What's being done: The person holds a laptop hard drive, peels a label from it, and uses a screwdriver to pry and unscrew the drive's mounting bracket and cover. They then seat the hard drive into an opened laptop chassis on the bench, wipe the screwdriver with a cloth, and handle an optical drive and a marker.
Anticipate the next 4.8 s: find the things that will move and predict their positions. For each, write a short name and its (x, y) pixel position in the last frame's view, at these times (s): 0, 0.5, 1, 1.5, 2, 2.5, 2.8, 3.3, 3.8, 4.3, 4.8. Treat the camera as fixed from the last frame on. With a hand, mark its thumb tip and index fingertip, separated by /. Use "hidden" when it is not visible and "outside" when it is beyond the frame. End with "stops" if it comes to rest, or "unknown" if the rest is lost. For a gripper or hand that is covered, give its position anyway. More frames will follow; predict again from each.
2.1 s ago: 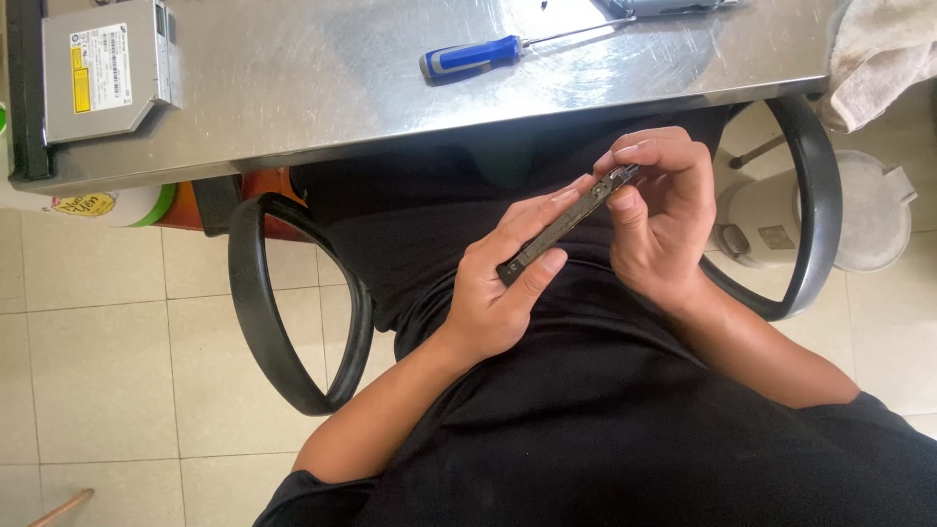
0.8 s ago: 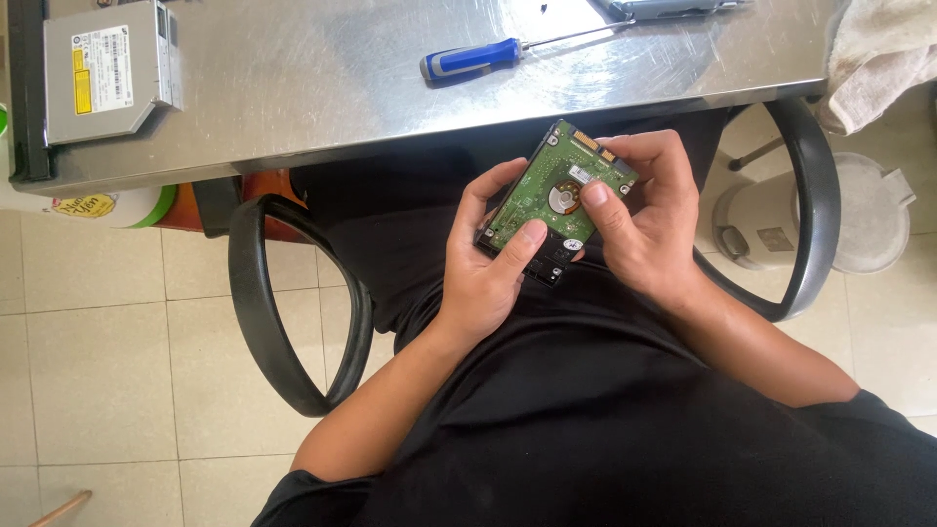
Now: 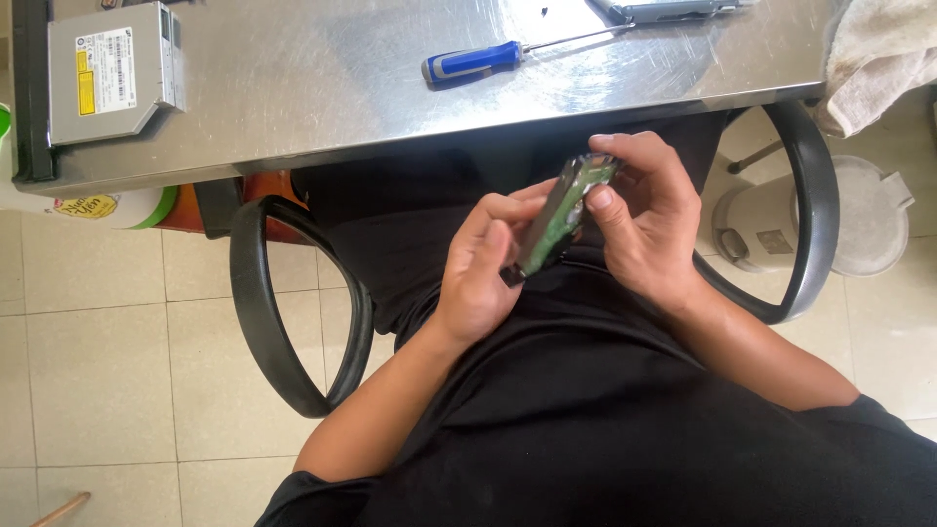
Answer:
laptop hard drive: (561, 217) (560, 236) (544, 201) (560, 196) (539, 184) (584, 188) (591, 160) (528, 169) (524, 198) (548, 216) (540, 208)
black drive mounting bracket: (550, 218) (553, 240) (539, 217) (559, 211) (541, 197) (584, 198) (591, 170) (519, 174) (513, 196) (537, 210) (529, 199)
left hand: (508, 222)/(544, 209) (570, 262)/(538, 175) (577, 254)/(487, 171) (531, 220)/(535, 206) (519, 211)/(517, 196) (536, 219)/(546, 178) (542, 185)/(503, 86) (473, 238)/(431, 75) (513, 232)/(504, 76) (544, 195)/(561, 98) (521, 190)/(543, 83)
right hand: (596, 188)/(600, 138) (566, 207)/(557, 139) (555, 240)/(571, 206) (606, 169)/(596, 164) (591, 166)/(586, 152) (595, 183)/(614, 118) (634, 183)/(638, 139) (582, 144)/(584, 121) (531, 291)/(583, 159) (529, 313)/(553, 132) (524, 277)/(534, 167)

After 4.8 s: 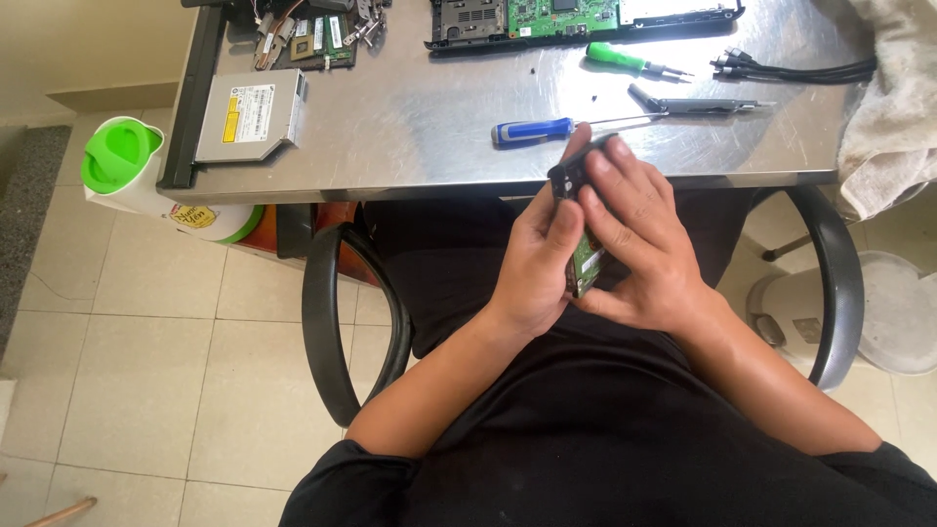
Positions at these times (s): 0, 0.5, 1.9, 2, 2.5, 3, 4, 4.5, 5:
laptop hard drive: (584, 227) (581, 203) (512, 117) (516, 91) (481, 44) (458, 45) (468, 70) (475, 64) (496, 49)
black drive mounting bracket: (575, 220) (572, 210) (505, 122) (510, 96) (477, 46) (454, 47) (464, 72) (473, 61) (494, 46)
small black screw: (533, 70) (533, 70) (533, 70) (533, 70) (532, 66) (531, 62) (533, 59) (569, 35) (544, 46)
left hand: (573, 205)/(593, 138) (573, 216)/(535, 143) (527, 148)/(448, 85) (532, 122)/(462, 49) (464, 49)/(448, 19) (442, 53)/(437, 20) (464, 125)/(448, 29) (471, 103)/(456, 18) (494, 65)/(487, 36)
right hand: (565, 286)/(582, 194) (591, 244)/(597, 216) (549, 170)/(555, 120) (551, 136)/(561, 94) (526, 85)/(528, 1) (529, 54)/(527, 43) (530, 39)/(528, 46) (564, 25)/(569, 12) (542, 38)/(545, 6)

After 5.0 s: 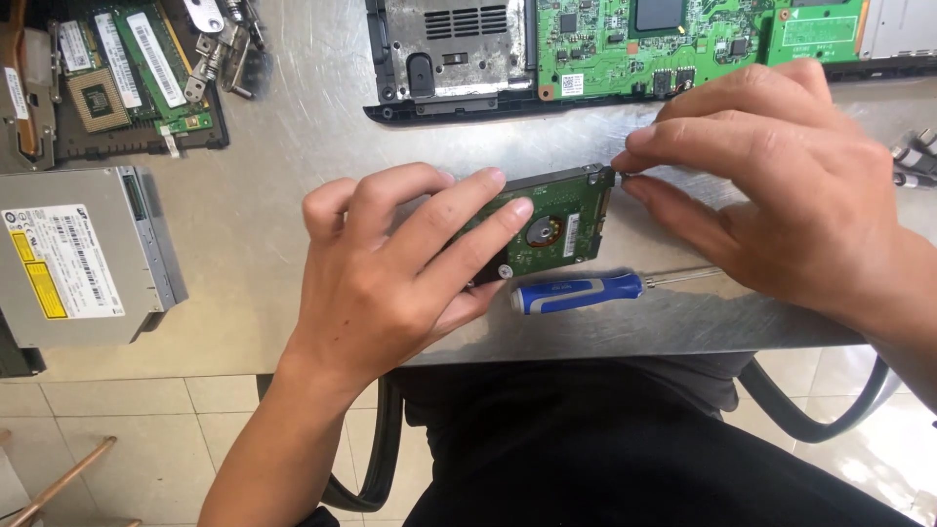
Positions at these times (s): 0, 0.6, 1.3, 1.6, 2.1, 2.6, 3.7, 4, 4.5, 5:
laptop hard drive: (533, 227) (542, 219) (543, 220) (542, 218) (570, 225) (600, 201) (653, 208) (689, 204) (896, 164) (678, 267)
black drive mounting bracket: (527, 217) (535, 220) (535, 223) (535, 220) (565, 209) (592, 183) (530, 216) (534, 234) (655, 247) (649, 313)
left hand: (527, 251)/(516, 203) (518, 270)/(525, 186) (538, 286)/(500, 143) (529, 286)/(499, 145) (561, 284)/(500, 198) (567, 232)/(530, 220) (605, 306)/(507, 151) (610, 322)/(462, 162) (577, 251)/(578, 143) (564, 350)/(559, 111)
right hand: (619, 173)/(642, 135) (615, 158)/(611, 122) (613, 168)/(587, 117) (646, 147)/(638, 96) (620, 249)/(648, 104) (658, 185)/(709, 148) (591, 336)/(603, 289) (630, 361)/(665, 322) outside (857, 341)/(832, 310)

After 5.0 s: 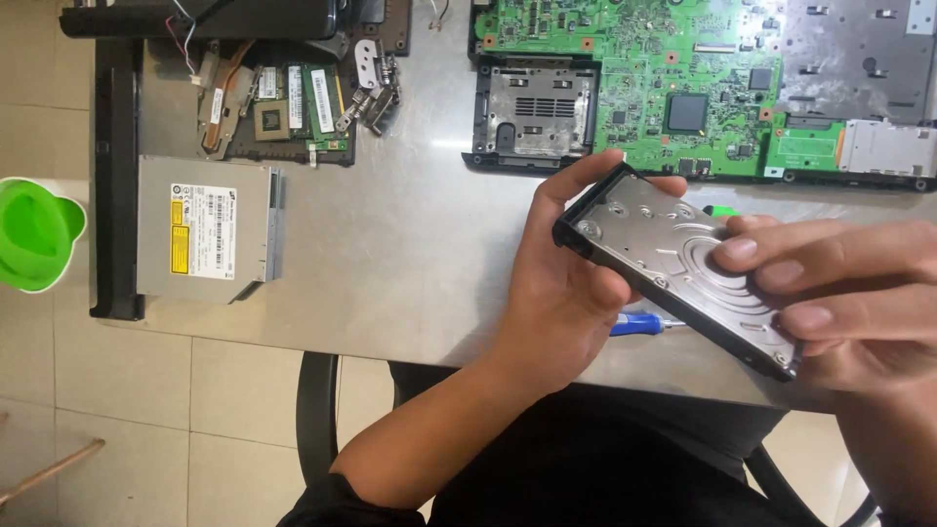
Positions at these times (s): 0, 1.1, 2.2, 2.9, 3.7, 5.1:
laptop hard drive: (688, 271) (601, 233) (541, 255) (542, 256) (608, 232) (543, 257)
black drive mounting bracket: (666, 290) (597, 240) (539, 258) (541, 259) (605, 236) (541, 261)
green-handled screwdriver: (723, 212) (723, 212) (723, 212) (723, 212) (776, 187) (655, 215)
small black screw: hidden (671, 216) (542, 265) (542, 257) hidden hidden
left hand: (611, 288)/(614, 162) (602, 245)/(587, 232) (558, 255)/(552, 251) (566, 249)/(558, 251) (599, 242)/(580, 237) (588, 251)/(567, 249)
right hand: (819, 344)/(801, 322) (681, 229)/(692, 220) (544, 261)/(554, 253) (558, 260)/(550, 246) (770, 223)/(798, 199) (624, 241)/(627, 194)

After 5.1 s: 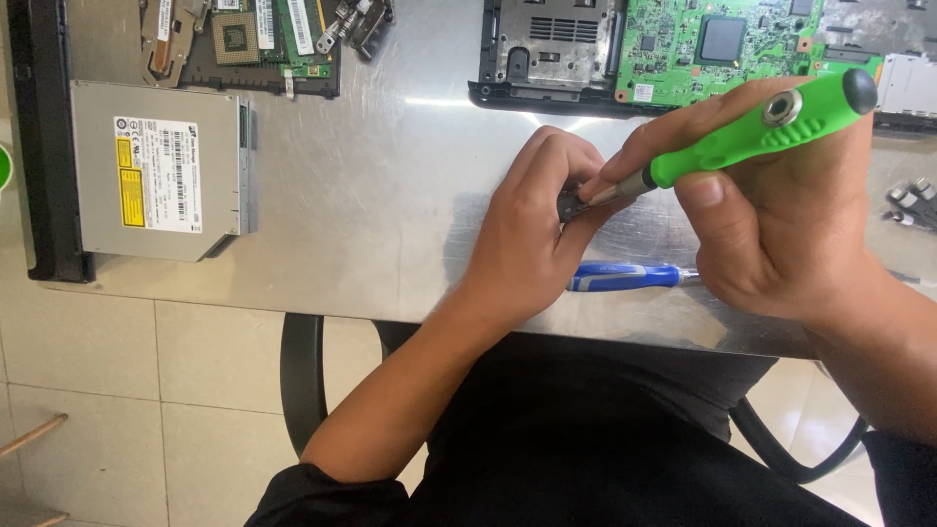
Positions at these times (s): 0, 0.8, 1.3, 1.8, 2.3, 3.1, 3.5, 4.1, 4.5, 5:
laptop hard drive: (571, 202) (610, 188) (636, 179) (644, 175) (645, 175) (583, 201) (597, 195) hidden hidden hidden
black drive mounting bracket: (568, 206) (608, 193) (635, 185) (642, 180) (643, 181) (580, 204) (594, 200) hidden hidden hidden
blue-handled screwdriver: (662, 275) (662, 275) (662, 275) (660, 283) outside (795, 140) (757, 187) (734, 141) (730, 109) (710, 191)
green-handled screwdriver: (739, 139) (781, 114) (849, 162) (867, 211) stops
left hand: (624, 194)/(599, 192) (591, 206)/(587, 201) (595, 211)/(585, 213) (600, 216)/(577, 215) (598, 211)/(581, 215) (595, 211)/(572, 217) (593, 211)/(579, 209) (586, 206)/(585, 191) (588, 210)/(585, 194) (588, 224)/(559, 205)
right hand: (687, 175)/(689, 120) (690, 179)/(744, 111) (830, 201)/(848, 158) (694, 299)/(711, 281) (901, 204)/(834, 223) (697, 176)/(709, 144) (608, 219)/(636, 208) (638, 183)/(598, 191) (612, 204)/(593, 175) (558, 216)/(682, 225)

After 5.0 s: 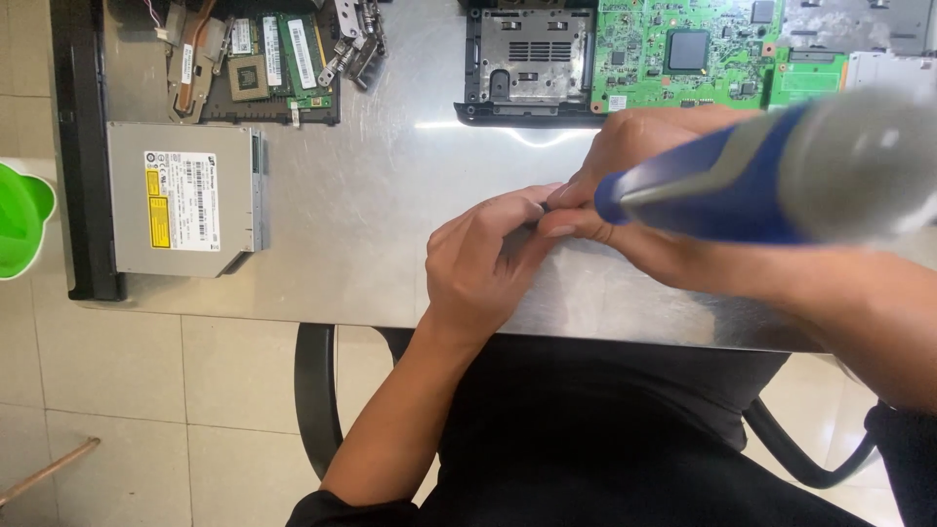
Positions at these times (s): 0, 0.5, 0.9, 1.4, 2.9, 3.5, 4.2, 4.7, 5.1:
laptop hard drive: hidden (614, 168) (543, 155) (616, 276) outside outside (619, 524) outside outside
black drive mounting bracket: hidden (617, 172) (545, 159) (611, 281) outside outside outside outside outside
blue-handled screwdriver: (674, 187) (879, 126) (803, 329) outside outside outside outside outside outside
small black screw: (701, 225) (701, 225) (706, 227) (771, 292) outside outside hidden hidden hidden
left hand: (563, 224)/(535, 208) (562, 207)/(568, 190) (558, 235)/(502, 153) (667, 352)/(540, 193) outside outside/(576, 503) outside/(577, 500) outside outside
right hand: (534, 218)/(649, 220) (919, 91)/(814, 119) (707, 235)/(707, 218) (755, 271)/(760, 269) outside outside outside outside outside

